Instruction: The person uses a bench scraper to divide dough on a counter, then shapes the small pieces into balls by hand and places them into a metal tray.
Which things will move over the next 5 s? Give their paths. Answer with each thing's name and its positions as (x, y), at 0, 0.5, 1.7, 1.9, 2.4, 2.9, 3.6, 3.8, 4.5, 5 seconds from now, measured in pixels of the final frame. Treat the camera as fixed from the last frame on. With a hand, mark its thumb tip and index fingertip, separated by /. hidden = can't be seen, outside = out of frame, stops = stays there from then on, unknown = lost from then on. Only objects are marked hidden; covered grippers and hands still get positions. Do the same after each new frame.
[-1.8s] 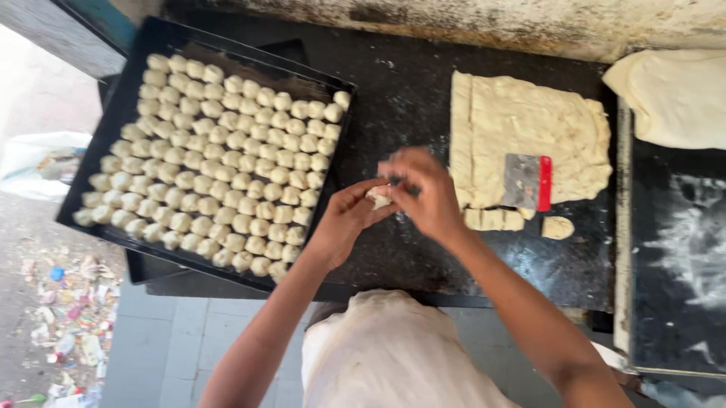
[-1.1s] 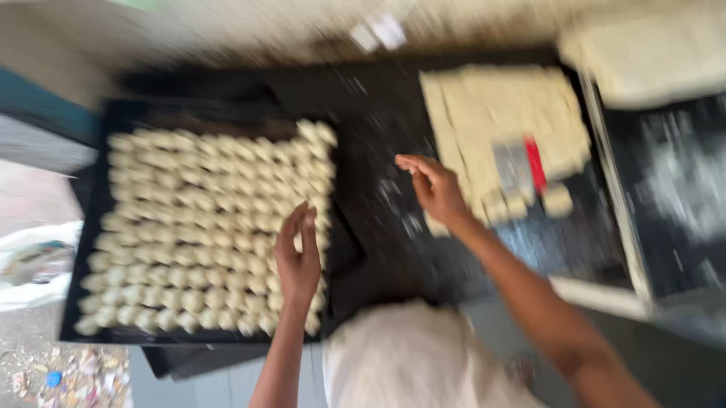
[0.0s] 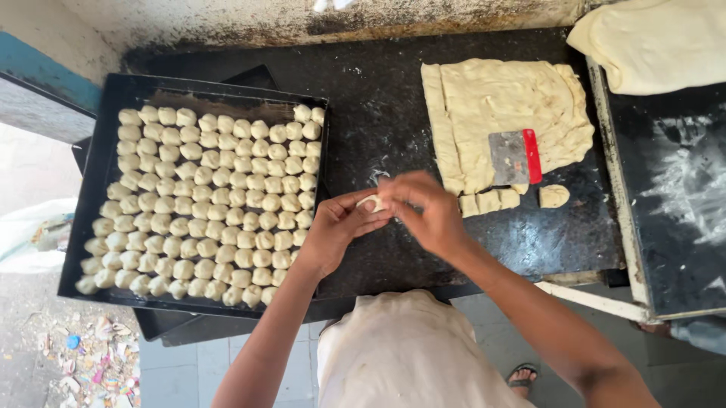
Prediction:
small dough piece: (372, 203) (373, 195) (375, 202) (365, 201) (279, 114) (287, 102) stops
small dough piece: (454, 208) (454, 208) (454, 208) (454, 208) (454, 208) (441, 185) (448, 213) (437, 208) (340, 210) (253, 107)
left hand: (369, 206)/(378, 187) (366, 194)/(375, 180) (378, 203)/(384, 190) (371, 214)/(375, 192) (283, 176)/(251, 155) (360, 150)/(354, 126) (433, 221)/(442, 207) (430, 213)/(428, 204) (332, 208)/(342, 190) (218, 162)/(188, 131)
right hand: (387, 204)/(384, 195) (377, 197)/(375, 172) (390, 221)/(382, 208) (369, 199)/(362, 176) (280, 117)/(270, 106) (451, 202)/(448, 184) (451, 218)/(461, 182) (439, 216)/(438, 209) (338, 206)/(341, 192) (269, 132)/(240, 112)

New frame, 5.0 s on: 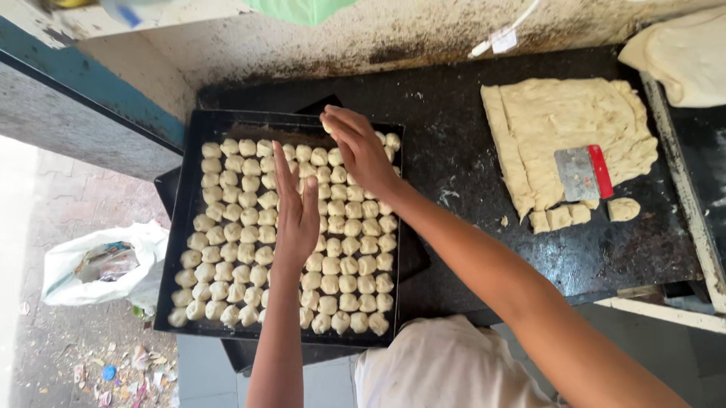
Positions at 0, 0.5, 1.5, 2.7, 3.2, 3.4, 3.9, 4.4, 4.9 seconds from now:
small dough piece: (328, 124) (349, 114) stops
small dough piece: (540, 222) (530, 207) (514, 218) (490, 222) (432, 176) (409, 158) (351, 111) stops
small dough piece: (559, 218) (559, 218) (559, 218) (559, 218) (559, 218) (559, 218) (531, 190) (480, 216) (514, 211)
left hand: (311, 182)/(276, 151) (382, 218)/(384, 202) (508, 234)/(509, 209) (470, 224)/(465, 206) (430, 194)/(437, 174) (314, 134)/(309, 114) (494, 204)/(497, 181) (478, 219)/(475, 205) (508, 218)/(517, 203)
right hand: (347, 149)/(322, 130) (531, 229)/(537, 209) (522, 217)/(521, 190) (484, 222)/(479, 210) (474, 185)/(449, 191) (488, 229)/(484, 219) (538, 192)/(534, 181) (507, 220)/(513, 190) (532, 210)/(533, 183)

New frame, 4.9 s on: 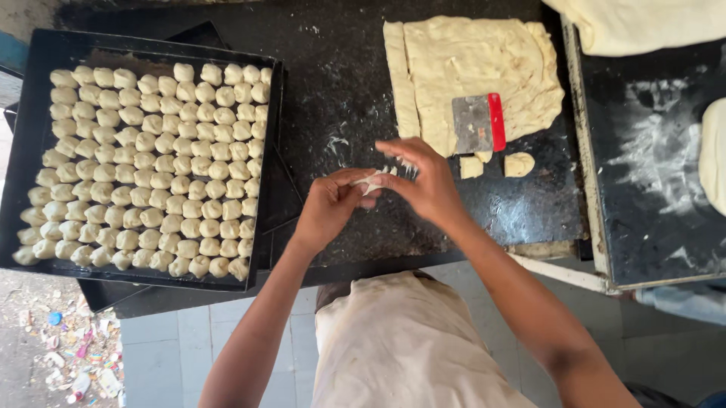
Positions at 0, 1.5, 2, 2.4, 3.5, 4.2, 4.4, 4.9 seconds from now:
small dough piece: (372, 181) (190, 63) (164, 64) stops
small dough piece: (471, 167) (471, 167) (453, 153) (328, 161) (364, 191) (306, 188) (291, 174) (252, 167)
left hand: (364, 188)/(376, 174) (195, 74)/(184, 38) (319, 164)/(329, 156) (332, 180)/(335, 161) (361, 201)/(361, 193) (323, 196)/(324, 176) (308, 177)/(315, 169) (281, 181)/(299, 161)
right hand: (386, 181)/(386, 153) (379, 186)/(373, 180) (459, 153)/(478, 146) (404, 152)/(397, 140) (374, 206)/(370, 193) (332, 215)/(325, 201) (328, 225)/(327, 220) (286, 172)/(287, 137)

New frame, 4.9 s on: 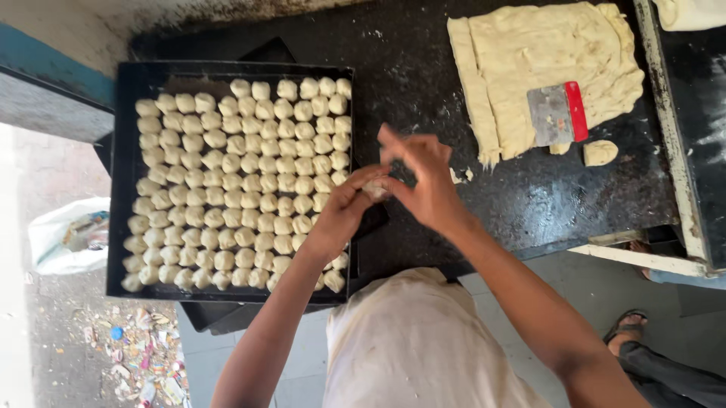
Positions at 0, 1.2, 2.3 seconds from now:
small dough piece: (375, 187) (257, 74) (257, 74)
rounded dough piece: (600, 153) (466, 182) (487, 182)
left hand: (376, 193)/(388, 171) (451, 199)/(456, 188) (450, 185)/(448, 174)
right hand: (379, 184)/(381, 149) (471, 188)/(453, 171) (473, 191)/(459, 165)

